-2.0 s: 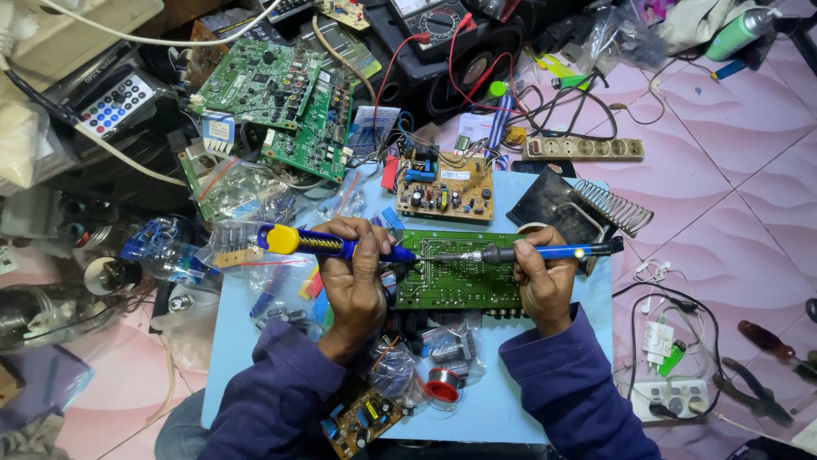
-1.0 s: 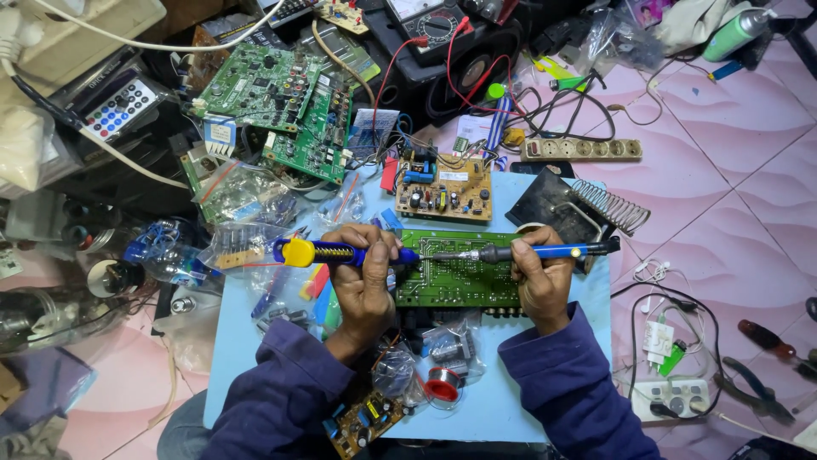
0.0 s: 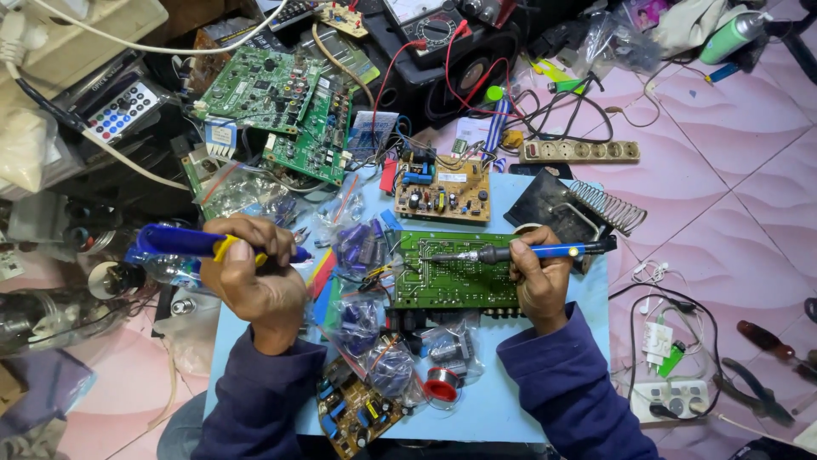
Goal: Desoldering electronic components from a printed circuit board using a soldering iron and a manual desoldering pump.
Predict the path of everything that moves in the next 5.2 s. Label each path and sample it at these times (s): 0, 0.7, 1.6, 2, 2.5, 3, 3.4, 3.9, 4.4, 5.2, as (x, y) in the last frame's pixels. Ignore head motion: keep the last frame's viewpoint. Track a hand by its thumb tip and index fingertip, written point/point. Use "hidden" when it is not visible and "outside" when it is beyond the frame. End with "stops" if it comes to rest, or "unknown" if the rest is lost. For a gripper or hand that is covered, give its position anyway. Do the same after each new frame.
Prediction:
blue and yellow desoldering pump: (230, 247) (339, 247) (347, 253) (318, 241) (259, 243) (294, 236) (343, 246) (352, 256) (306, 245) (345, 249)
left hand: (237, 245)/(254, 248) (375, 241)/(353, 239) (381, 242)/(365, 243) (347, 234)/(335, 233) (230, 242)/(289, 249) (305, 234)/(306, 222) (378, 235)/(359, 237) (386, 245)/(368, 249) (333, 230)/(316, 233) (379, 238)/(361, 242)

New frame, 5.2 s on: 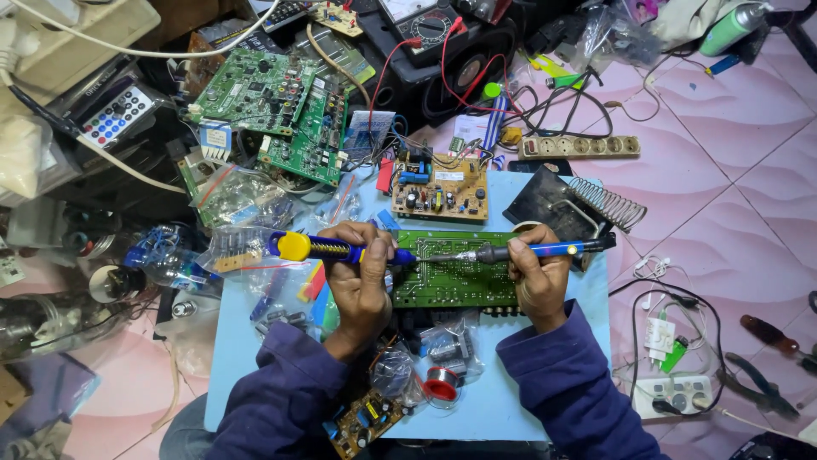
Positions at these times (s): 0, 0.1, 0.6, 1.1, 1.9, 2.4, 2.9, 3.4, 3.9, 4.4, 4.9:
blue and yellow desoldering pump: (342, 252) (344, 252) (267, 238) (258, 242) (336, 244) (344, 250) (313, 243) (293, 233) stops
left hand: (376, 240)/(358, 244) (377, 240)/(359, 244) (270, 242)/(282, 228) (265, 241)/(279, 242) (369, 236)/(355, 237) (377, 241)/(363, 244) (341, 233)/(328, 234) (323, 219)/(309, 221) (324, 218)/(310, 220) stops

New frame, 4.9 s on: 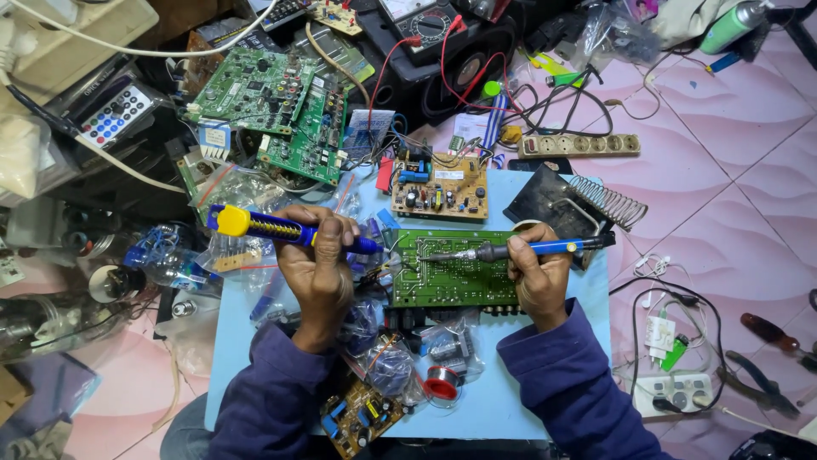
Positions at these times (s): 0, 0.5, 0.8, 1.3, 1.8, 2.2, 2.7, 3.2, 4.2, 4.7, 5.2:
blue and yellow desoldering pump: (296, 233) (322, 241) (339, 252) (355, 261) (360, 259) (358, 257) (235, 240) (248, 251) (366, 268) (277, 246) (263, 241)
left hand: (329, 218)/(312, 221) (355, 232)/(335, 231) (379, 244)/(358, 242) (395, 253)/(375, 252) (397, 249)/(380, 252) (395, 246)/(379, 251) (177, 289)/(263, 243) (268, 253)/(277, 243) (404, 256)/(388, 258) (307, 241)/(304, 237) (263, 239)/(292, 244)

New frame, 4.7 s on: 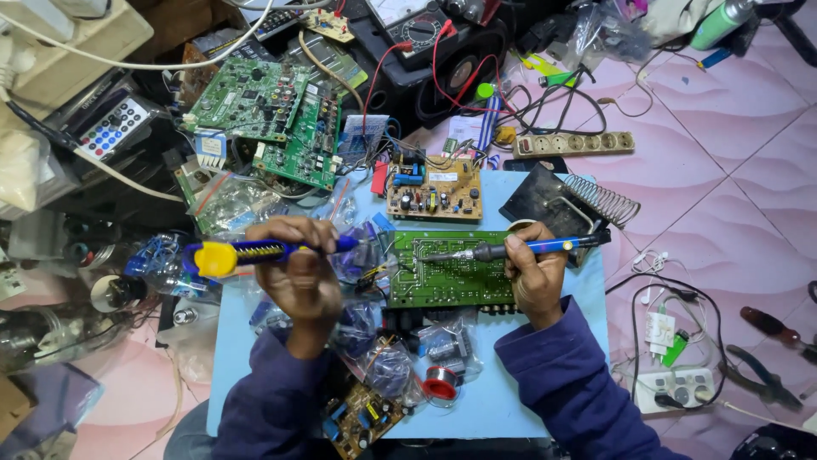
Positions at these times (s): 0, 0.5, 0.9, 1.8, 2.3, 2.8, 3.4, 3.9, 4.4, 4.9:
blue and yellow desoldering pump: (273, 250) (259, 245) (262, 252) (345, 256) (348, 260) (264, 245) (256, 246) (295, 246) (331, 247) (340, 248)
left hand: (302, 244)/(299, 241) (259, 244)/(288, 248) (280, 252)/(286, 242) (379, 247)/(366, 250) (381, 249)/(368, 256) (243, 265)/(289, 240) (267, 250)/(281, 245) (330, 236)/(312, 235) (361, 236)/(345, 238) (370, 238)/(355, 241)

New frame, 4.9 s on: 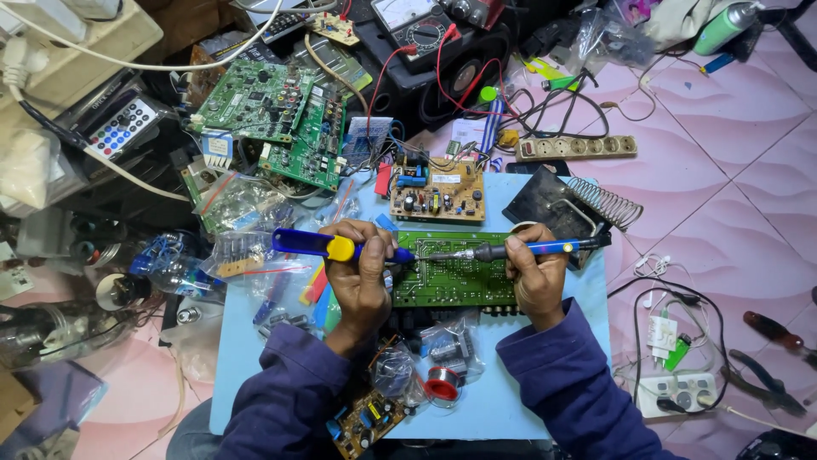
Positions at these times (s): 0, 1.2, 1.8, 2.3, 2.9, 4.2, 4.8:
blue and yellow desoldering pump: (343, 248) (298, 243) (395, 240) (355, 214) (341, 211) (317, 237) (320, 238)
left hand: (374, 238)/(359, 241) (339, 226)/(323, 227) (399, 251)/(398, 241) (376, 223)/(373, 218) (366, 216)/(356, 211) (343, 225)/(331, 229) (355, 232)/(337, 229)

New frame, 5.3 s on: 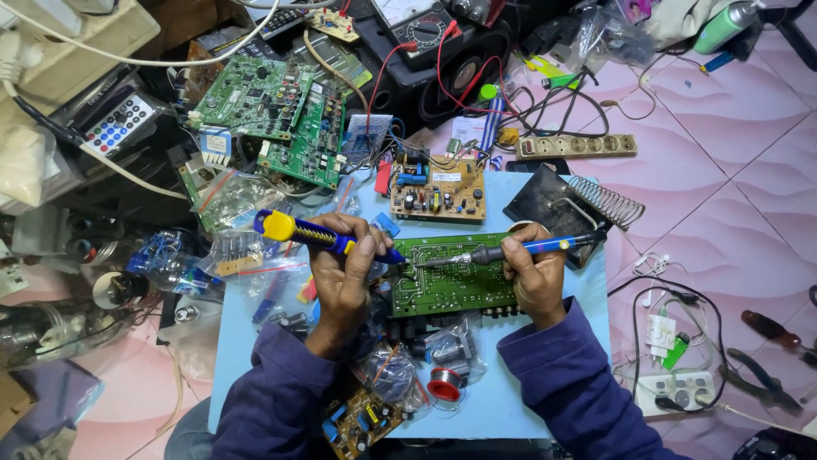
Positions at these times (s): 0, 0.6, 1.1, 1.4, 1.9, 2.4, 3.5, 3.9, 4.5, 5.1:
blue and yellow desoldering pump: (331, 239) (339, 251) (350, 272) (268, 257) (250, 252) (303, 253) (344, 262) (288, 246) (300, 248) (301, 253)
left hand: (367, 237)/(347, 230) (373, 249)/(355, 243) (385, 264)/(368, 264) (259, 279)/(293, 250) (255, 255)/(280, 252) (337, 248)/(317, 239) (375, 251)/(357, 253) (312, 231)/(298, 232) (326, 236)/(311, 234) (336, 240)/(314, 238)

